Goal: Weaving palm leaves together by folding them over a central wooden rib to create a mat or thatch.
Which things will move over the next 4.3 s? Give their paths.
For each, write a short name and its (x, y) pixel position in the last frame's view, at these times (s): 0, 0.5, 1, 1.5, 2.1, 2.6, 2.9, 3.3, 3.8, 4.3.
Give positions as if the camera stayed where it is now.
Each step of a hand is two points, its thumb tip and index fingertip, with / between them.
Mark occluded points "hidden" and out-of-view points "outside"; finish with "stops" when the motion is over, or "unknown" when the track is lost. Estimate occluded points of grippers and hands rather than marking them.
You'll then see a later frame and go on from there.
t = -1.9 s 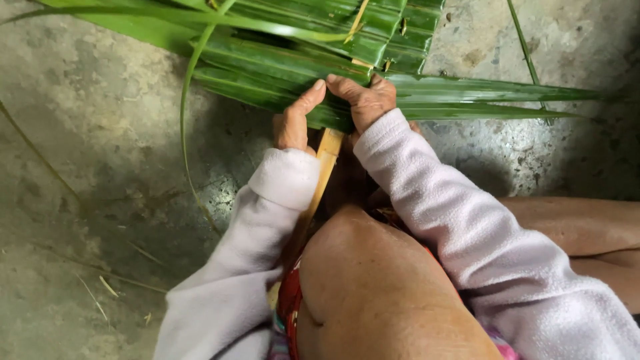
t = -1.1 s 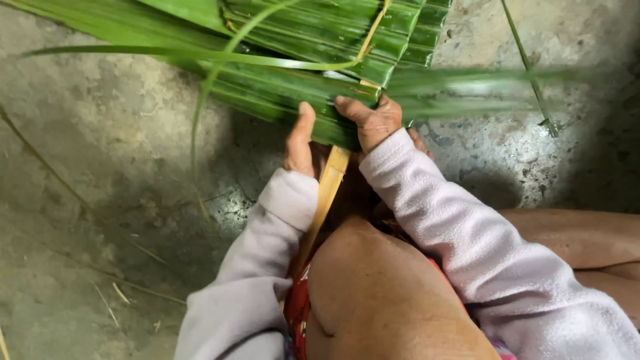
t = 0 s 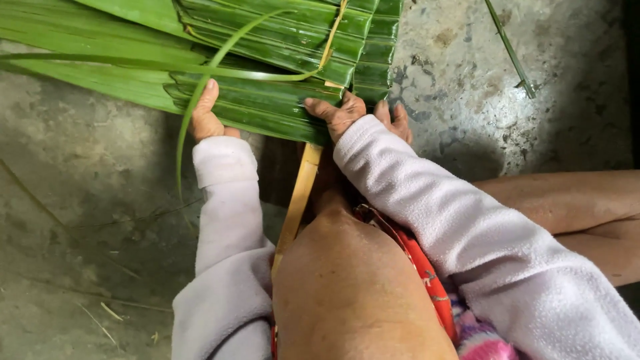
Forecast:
folded green palm leaf: (245, 105) (238, 106) (240, 111) (245, 98) (249, 93) (252, 84) (254, 76) (255, 69) (250, 73) (244, 76)
palm thatch panel on a wooden rib: (280, 32) (280, 32) (280, 32) (280, 32) (280, 32) (280, 32) (280, 32) (280, 32) (280, 32) outside
left hand: (211, 74)/(203, 80) (210, 91)/(202, 101) (214, 94)/(215, 99) (219, 88)/(225, 92) (221, 77)/(226, 104) (227, 61)/(218, 89) (236, 48)/(233, 67) (225, 42)/(227, 67) (222, 52)/(223, 78) (222, 66)/(230, 82)
right hand: (308, 104)/(318, 99) (339, 83)/(334, 85) (321, 80)/(327, 79) (326, 66)/(333, 63) (330, 63)/(337, 62) (329, 61)/(344, 58) (325, 46)/(343, 44) (326, 45)/(343, 42) (327, 63)/(353, 39) (334, 29)/outside

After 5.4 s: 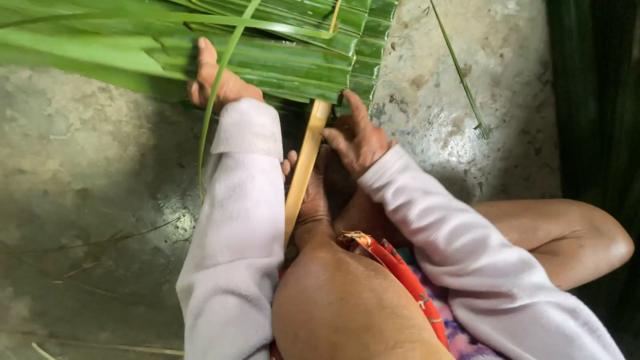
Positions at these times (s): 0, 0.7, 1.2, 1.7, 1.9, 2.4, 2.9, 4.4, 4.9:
folded green palm leaf: (250, 65) (248, 69) (252, 61) (248, 60) (250, 57) (252, 50) (257, 56) (248, 65) (248, 55)
left hand: (195, 44)/(203, 65) (203, 50)/(201, 74) (192, 29)/(199, 42) (193, 31)/(204, 44) (191, 25)/(200, 43) (199, 16)/(194, 41) (197, 24)/(202, 39) (193, 43)/(198, 62) (193, 30)/(200, 55)
right hand: (329, 133)/(349, 91) (340, 97)/(355, 60) (332, 98)/(347, 57) (331, 108)/(347, 59) (333, 104)/(347, 58) (337, 102)/(346, 61) (342, 95)/(353, 56) (317, 110)/(337, 54) (319, 105)/(328, 56)

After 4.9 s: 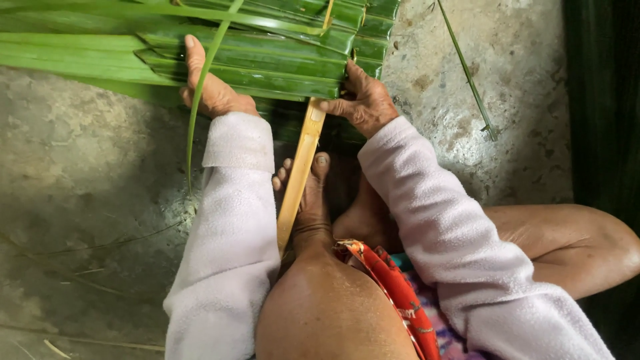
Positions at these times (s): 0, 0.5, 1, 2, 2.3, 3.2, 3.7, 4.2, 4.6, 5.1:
palm thatch panel on a wooden rib: (285, 15) (285, 20) (284, 16) (278, 11) (274, 20) (263, 30) (267, 34) (259, 34) (256, 33) (250, 27)
long thin green stitching strip: (228, 17) (228, 17) (228, 17) (228, 17) (228, 17) (228, 17) (228, 17) (228, 17) (228, 17) (212, 69)
left hand: (188, 40)/(198, 63) (188, 27)/(194, 50) (203, 22)/(200, 43) (213, 27)/(196, 55) (216, 37)/(203, 62) (286, 74)/(293, 69) (298, 78)/(302, 79) (292, 69)/(294, 69) stops
right hand: (318, 113)/(326, 61) (319, 108)/(322, 71) (348, 50)/(354, 35) (334, 43)/(352, 40) (324, 52)/(336, 49) (322, 66)/(332, 58) (322, 68)/(332, 60) (315, 67)/(323, 55) (312, 70)/(326, 63) (340, 14)/outside

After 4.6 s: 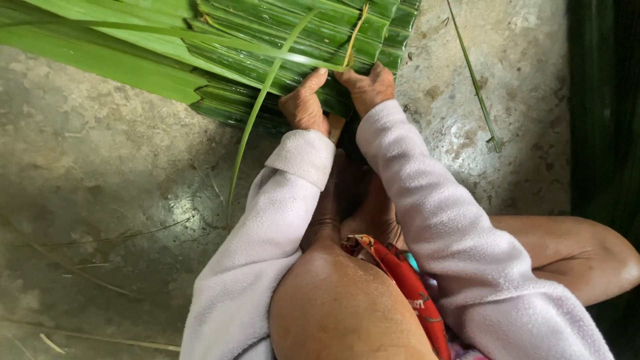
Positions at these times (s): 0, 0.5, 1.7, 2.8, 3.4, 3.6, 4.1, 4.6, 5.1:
folded green palm leaf: (265, 65) (266, 62) (254, 71) (260, 64) (260, 62) (256, 61) (254, 55) (246, 53) (249, 47)
palm thatch panel on a wooden rib: (290, 30) (286, 23) (270, 37) (279, 37) (280, 38) (277, 35) (282, 20) (276, 20) (290, 10)
long thin green stitching strip: (280, 54) (287, 53) (231, 115) (327, 128) (293, 122) (280, 64) (268, 28) (265, 36) (248, 1)
left hand: (318, 71)/(315, 71) (322, 72)/(320, 71) (315, 74)/(314, 72) (315, 64)/(312, 64) (315, 65)/(317, 68) (315, 65)/(316, 68) (308, 60)/(312, 63) (309, 54)/(315, 56) (309, 42)/(310, 45)
right hand: (339, 70)/(351, 66) (374, 19)/outside outside (349, 63)/(349, 57) (344, 56)/(349, 67) (339, 62)/(341, 62) (340, 54)/(341, 52) (334, 50)/(342, 46) (366, 74)/(377, 50)

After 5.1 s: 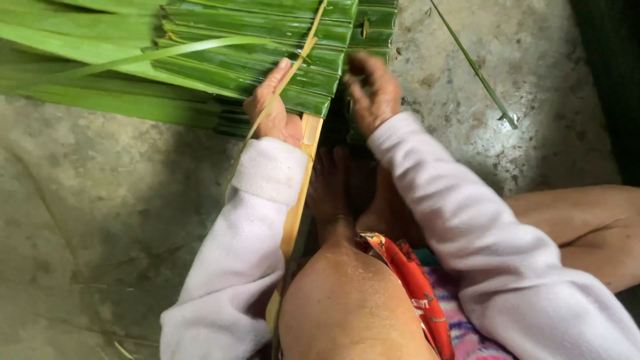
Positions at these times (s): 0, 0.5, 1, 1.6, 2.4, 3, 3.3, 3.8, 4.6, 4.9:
folded green palm leaf: (230, 80) (233, 79) (216, 74) (221, 76) (235, 84) (238, 86) (240, 88) (241, 86) (238, 92) (241, 92)
palm thatch panel on a wooden rib: (255, 40) (259, 34) (247, 36) (256, 40) (267, 45) (268, 45) (271, 48) (270, 51) (264, 56) (268, 61)
long thin green stitching strip: (220, 42) (217, 40) (211, 43) (216, 66) (218, 122) (219, 131) (221, 128) (216, 111) (218, 121) (218, 125)
left hand: (280, 62)/(284, 64) (287, 65)/(291, 66) (279, 68)/(282, 65) (284, 70)/(286, 65) (288, 92)/(291, 78) (301, 76)/(300, 76) (303, 71)/(300, 73) (300, 78)/(299, 77) (298, 80)/(296, 79) (299, 83)/(297, 85)
right hand: (342, 77)/(346, 53) (322, 81)/(324, 75) (341, 125)/(341, 87) (346, 146)/(334, 136) (347, 101)/(337, 87) (337, 102)/(334, 98) (330, 106)/(329, 102) (332, 106)/(327, 102) (332, 106)/(328, 105) (332, 108)/(328, 96)

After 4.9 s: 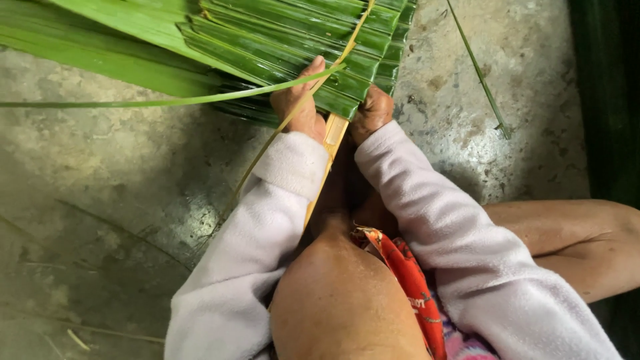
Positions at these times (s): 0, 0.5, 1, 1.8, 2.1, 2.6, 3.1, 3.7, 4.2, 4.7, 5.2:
long thin green stitching strip: (220, 97) (226, 115) (245, 87) (371, 161) (356, 165) (367, 133) (309, 151) (308, 171) (336, 84) (320, 84) (304, 93)
left hand: (315, 65)/(312, 66) (313, 70)/(313, 69) (312, 75)/(307, 78) (309, 76)/(310, 77) (319, 89)/(306, 80) (311, 83)/(309, 81) (310, 76)/(298, 92) (274, 65)/(287, 65) (311, 75)/(315, 86) (308, 78)/(311, 82) (305, 85)/(312, 92)
right hand: (343, 97)/(341, 83) (334, 91)/(336, 83) (328, 94)/(331, 93) (385, 77)/(396, 48) (359, 98)/(350, 93) (381, 74)/(382, 48) (327, 119)/(320, 114) (303, 127)/(301, 132) (316, 61)/(309, 56) (310, 61)/(306, 61) (309, 63)/(305, 61)

